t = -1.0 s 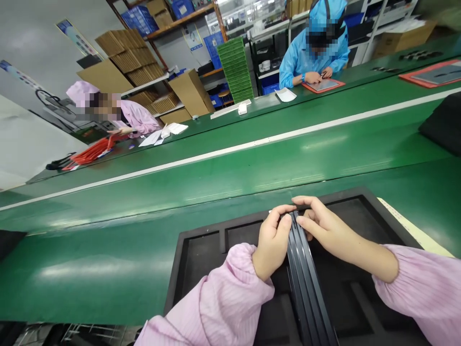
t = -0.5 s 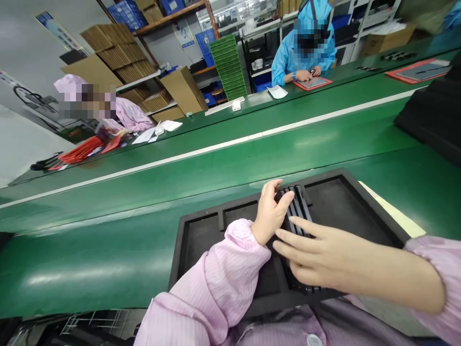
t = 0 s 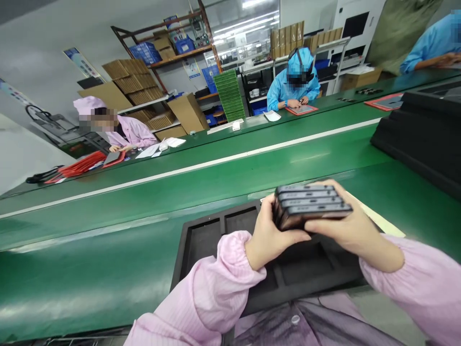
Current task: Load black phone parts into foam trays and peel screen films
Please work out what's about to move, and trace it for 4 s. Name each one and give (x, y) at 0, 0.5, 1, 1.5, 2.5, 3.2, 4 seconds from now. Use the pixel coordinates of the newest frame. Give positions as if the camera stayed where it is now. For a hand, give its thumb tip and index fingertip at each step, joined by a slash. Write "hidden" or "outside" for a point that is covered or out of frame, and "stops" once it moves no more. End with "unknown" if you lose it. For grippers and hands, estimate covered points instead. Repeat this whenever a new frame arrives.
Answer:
stack of black phones: (308, 206) (312, 264) (318, 274) (320, 282) (313, 268) outside outside
left hand: (311, 241)/(286, 199) (307, 266)/(296, 241) (309, 271)/(301, 248) (310, 274)/(304, 252) (307, 270)/(299, 244) outside outside
right hand: (299, 222)/(308, 198) (324, 302)/(313, 255) (333, 319)/(320, 267) (335, 329)/(324, 274) (325, 305)/(315, 260) outside outside

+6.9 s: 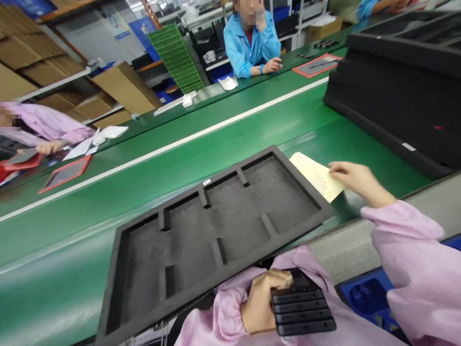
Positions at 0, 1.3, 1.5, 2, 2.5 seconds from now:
stack of black phones: (301, 304) (306, 316) (306, 317) (304, 313) (304, 313)
left hand: (291, 310)/(287, 293) (298, 316)/(288, 298) (297, 314)/(287, 298) (297, 318)/(286, 297) (299, 318)/(286, 298)
right hand: (329, 171)/(331, 175) (313, 298)/(300, 301) (311, 301)/(300, 300) (305, 299)/(308, 312) (303, 301)/(310, 315)

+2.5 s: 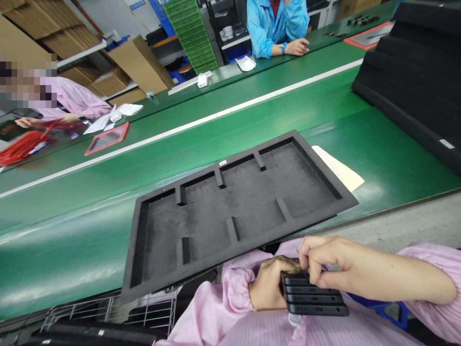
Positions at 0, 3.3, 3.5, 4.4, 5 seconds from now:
stack of black phones: (313, 293) hidden (240, 194) (230, 244) (227, 229)

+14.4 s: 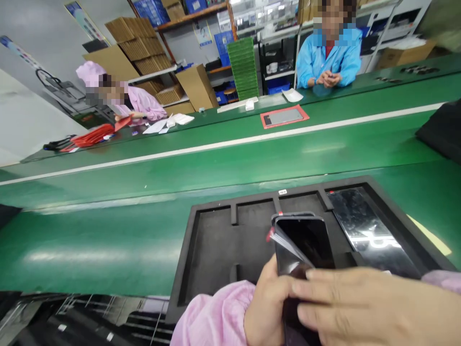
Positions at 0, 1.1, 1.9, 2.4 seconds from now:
stack of black phones: (305, 269) (271, 260) (290, 265) (273, 266)
black phone with screen film: hidden (312, 272) (321, 262) (321, 262)
left hand: (308, 283)/(306, 262) (280, 252)/(284, 245) (291, 289)/(297, 265) (264, 248)/(273, 248)
right hand: (346, 335)/(318, 327) (312, 221)/(318, 223) (283, 218)/(279, 229) (292, 270)/(279, 281)

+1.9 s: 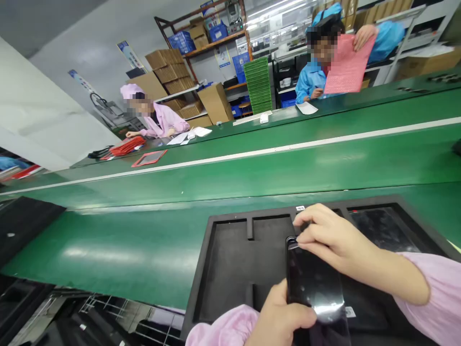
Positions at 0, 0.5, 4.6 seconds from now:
stack of black phones: (316, 293) (295, 291) hidden
left hand: (317, 321)/(322, 293) (285, 269)/(294, 270) (301, 276)/(293, 252)
right hand: (306, 240)/(302, 250) (319, 299)/(303, 309) (378, 235)/(376, 230)

